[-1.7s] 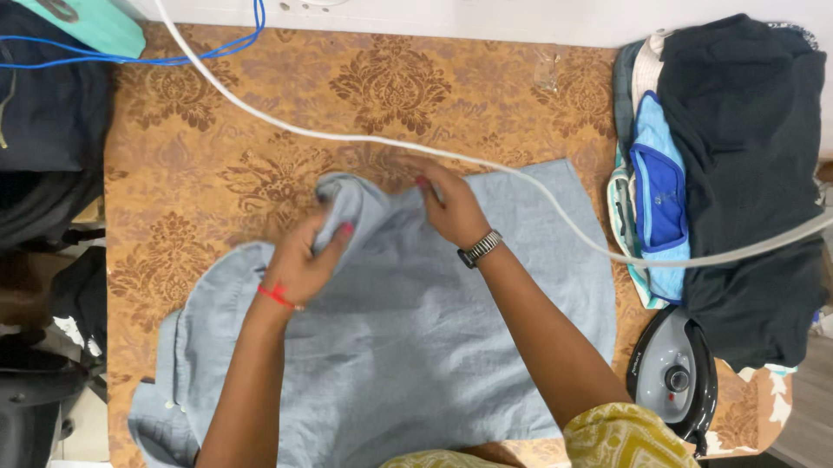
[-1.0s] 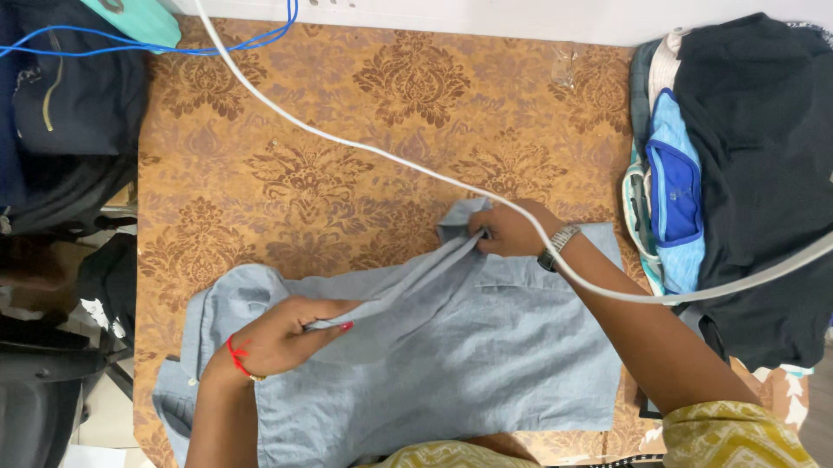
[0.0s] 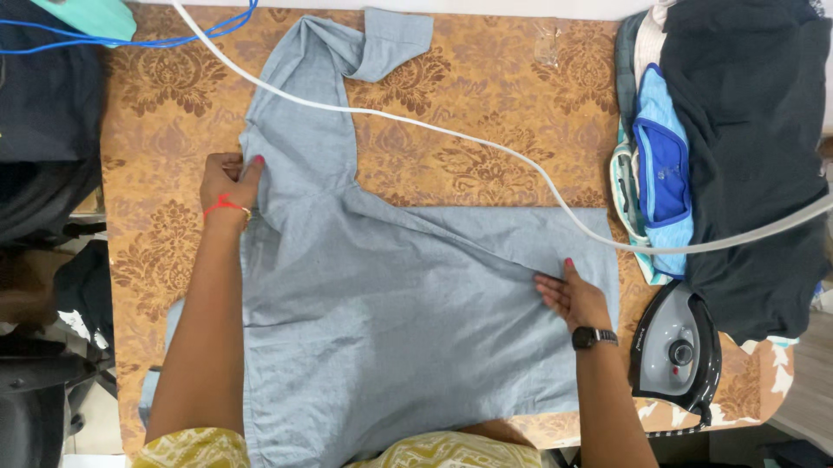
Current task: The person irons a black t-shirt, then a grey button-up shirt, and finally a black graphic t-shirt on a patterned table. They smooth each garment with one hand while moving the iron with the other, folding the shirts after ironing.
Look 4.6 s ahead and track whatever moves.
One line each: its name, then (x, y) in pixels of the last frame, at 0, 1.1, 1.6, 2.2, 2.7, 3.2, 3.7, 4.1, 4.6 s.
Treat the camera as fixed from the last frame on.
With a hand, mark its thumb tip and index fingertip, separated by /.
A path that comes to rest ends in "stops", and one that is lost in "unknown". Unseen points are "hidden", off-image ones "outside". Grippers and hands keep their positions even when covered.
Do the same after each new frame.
grey button-up shirt: (397, 306) (395, 288) (402, 290) (408, 296) (376, 299) (386, 300) (389, 302) (391, 291) (412, 276)
black and grey iron: (677, 348) (677, 348) (677, 348) (675, 357) (394, 280) (497, 219) (581, 210) (449, 331) (608, 324)
left hand: (263, 163)/(243, 160) (286, 208)/(250, 172) (297, 338)/(250, 316) (292, 335)/(245, 312) (329, 234)/(312, 200) (326, 247)/(305, 212) (328, 244)/(306, 207) (386, 304)/(379, 270) (395, 295)/(387, 260)
right hand: (566, 262)/(550, 278) (542, 252)/(582, 221) (546, 352)/(580, 325) (693, 348)/(683, 346) (378, 265)/(400, 263) (499, 190)/(510, 208) (590, 168)/(592, 188) (446, 327)/(464, 318) (626, 305)/(621, 319)

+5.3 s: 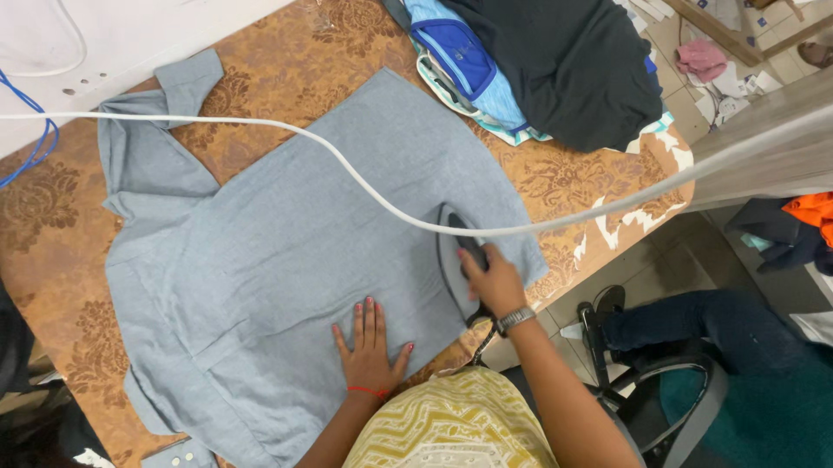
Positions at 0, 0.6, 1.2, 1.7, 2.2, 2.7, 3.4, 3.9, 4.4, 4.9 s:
grey button-up shirt: (319, 260) (321, 261) (333, 290) (351, 314) (365, 334) (377, 340) (395, 333) (376, 329) (377, 332) (388, 323)
black and grey iron: (465, 264) (534, 208) (523, 242) (421, 229) (497, 240) (455, 257) stops
left hand: (409, 344)/(375, 305) (391, 326)/(373, 293) (329, 321)/(292, 295) (226, 320)/(179, 304) (273, 404)/(232, 394) (192, 173)/(173, 178) (244, 136)/(237, 144) (243, 112)/(236, 95) (190, 154)/(170, 140) (257, 99)/(239, 84)
right hand: (460, 255)/(474, 258) (519, 191)/(532, 205) (522, 218)/(531, 232) (410, 231)/(431, 222) (491, 219)/(503, 233) (447, 248)/(458, 258) (451, 249)/(459, 262) (446, 249)/(457, 264) (448, 250)/(458, 264) (449, 245)/(459, 257)

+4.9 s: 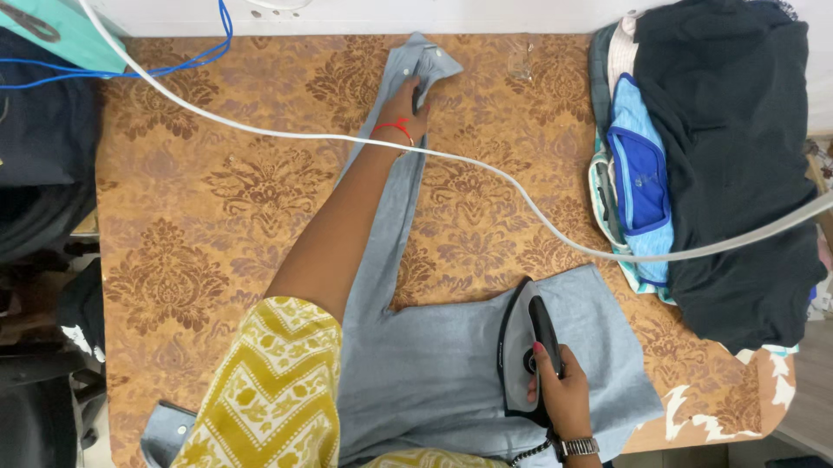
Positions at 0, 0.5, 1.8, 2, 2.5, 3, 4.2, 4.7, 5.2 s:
grey button-up shirt: (429, 377) (416, 390) (402, 395) (409, 385) (404, 382) (407, 384) (412, 389) (412, 386) (406, 319)
black and grey iron: (528, 351) (584, 373) (374, 221) (401, 173) (342, 293) (390, 206) (426, 150) (425, 190) (498, 339)
left hand: (424, 108)/(416, 85) (386, 392)/(371, 349) (364, 366)/(283, 332) (365, 362)/(285, 327) (363, 364)/(285, 327) (364, 364)/(287, 327) (386, 278)/(352, 241) (385, 269)/(349, 231) (320, 163)/(284, 130)
right hand: (536, 349)/(535, 360) (604, 364)/(599, 381) (370, 215)/(394, 210) (393, 158)/(424, 170) (334, 313)/(361, 287) (380, 193)/(412, 201) (423, 113)/(441, 136) (420, 160)/(438, 179) (488, 329)/(508, 336)

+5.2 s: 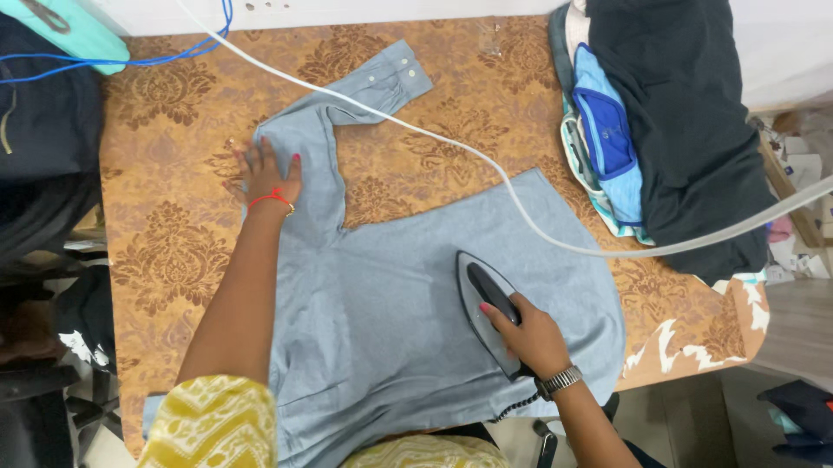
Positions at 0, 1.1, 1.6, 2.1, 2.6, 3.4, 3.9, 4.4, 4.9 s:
grey button-up shirt: (404, 312) (411, 283) (397, 284) (364, 288) (378, 281) (391, 302) (410, 299) (811, 161) outside
black and grey iron: (495, 312) (575, 328) (493, 337) (644, 298) (644, 304) (654, 315) stops
left hand: (308, 168)/(269, 140) (351, 293)/(326, 255) (315, 320)/(278, 292) (238, 380)/(174, 384) (245, 397)/(241, 411) outside (263, 335)/(257, 306) outside outside
right hand: (484, 304)/(503, 311) (579, 306)/(585, 319) (496, 325)/(510, 323) (633, 274)/(652, 272) (627, 267)/(659, 249) (252, 293)/(219, 290) (480, 281)/(480, 262) outside outside

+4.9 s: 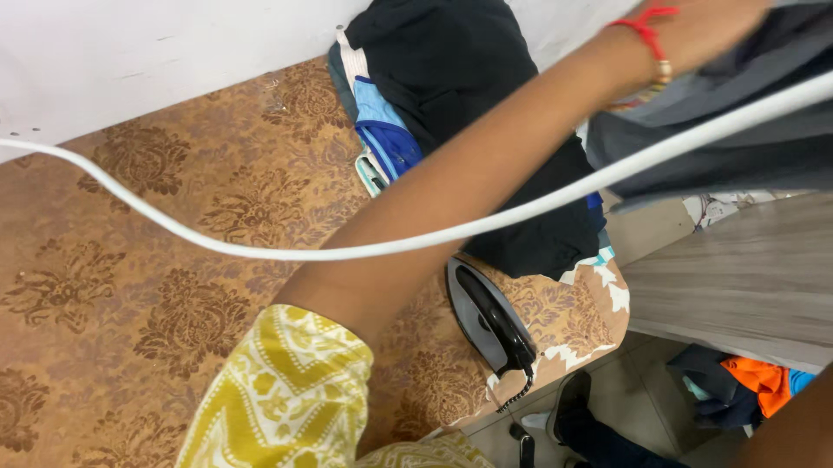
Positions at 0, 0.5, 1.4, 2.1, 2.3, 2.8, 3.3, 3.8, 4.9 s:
grey button-up shirt: (729, 137) (544, 164) (493, 140) (476, 141) (468, 117) stops
black graphic t-shirt: outside outside outside outside outside outside outside outside (239, 337)
left hand: (637, 2)/(627, 13) (443, 78)/(435, 60) (390, 32)/(415, 9) (350, 65)/(348, 54) (309, 170)/(310, 158) outside outside outside outside/(186, 452)
right hand: (736, 230)/(746, 205) (629, 252)/(623, 257) (492, 270)/(498, 265) (507, 262)/(499, 255) (496, 249)/(490, 239) (205, 436)/(210, 414) (55, 457)/(36, 422) (70, 452)/(48, 419) (355, 337)/(374, 307)

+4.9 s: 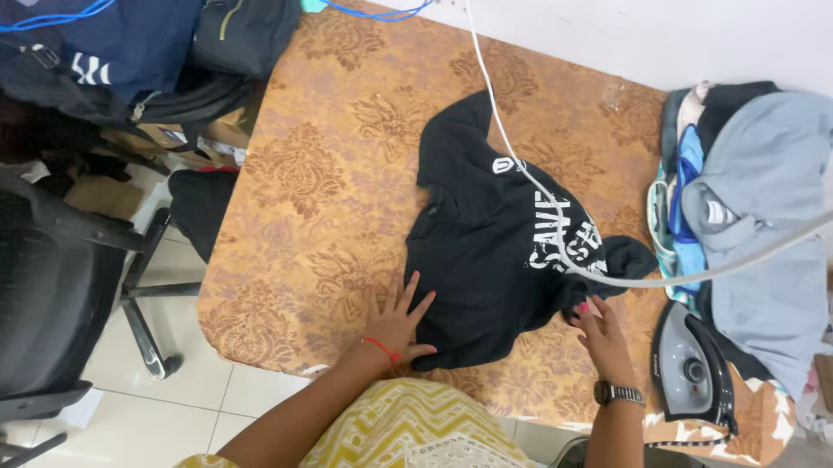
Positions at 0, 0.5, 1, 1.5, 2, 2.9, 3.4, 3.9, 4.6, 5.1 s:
black and grey iron: (691, 368) (691, 368) (691, 368) (691, 368) (691, 368) (685, 363) (652, 392) (371, 287) (412, 260) (495, 273)
black graphic t-shirt: (508, 247) (508, 238) (472, 223) (570, 85) (503, 202) (495, 208) (492, 213) (493, 197) (463, 199) (487, 204)
left hand: (435, 356)/(437, 294) (374, 282)/(375, 285) (317, 146)/(324, 146) (321, 87)/(328, 58) (354, 296)/(345, 247) (353, 360)/(348, 358) (322, 332)/(309, 310) (352, 213)/(363, 190) (353, 302)/(336, 264) (394, 234)/(386, 199)
right hand: (585, 310)/(596, 300) (553, 330)/(556, 314) (677, 186)/(659, 172) (792, 242)/(785, 201) (595, 322)/(615, 288) (699, 369)/(726, 379) (663, 389)/(657, 397) (359, 302)/(375, 290) (406, 245)/(419, 258) (498, 260)/(503, 279)

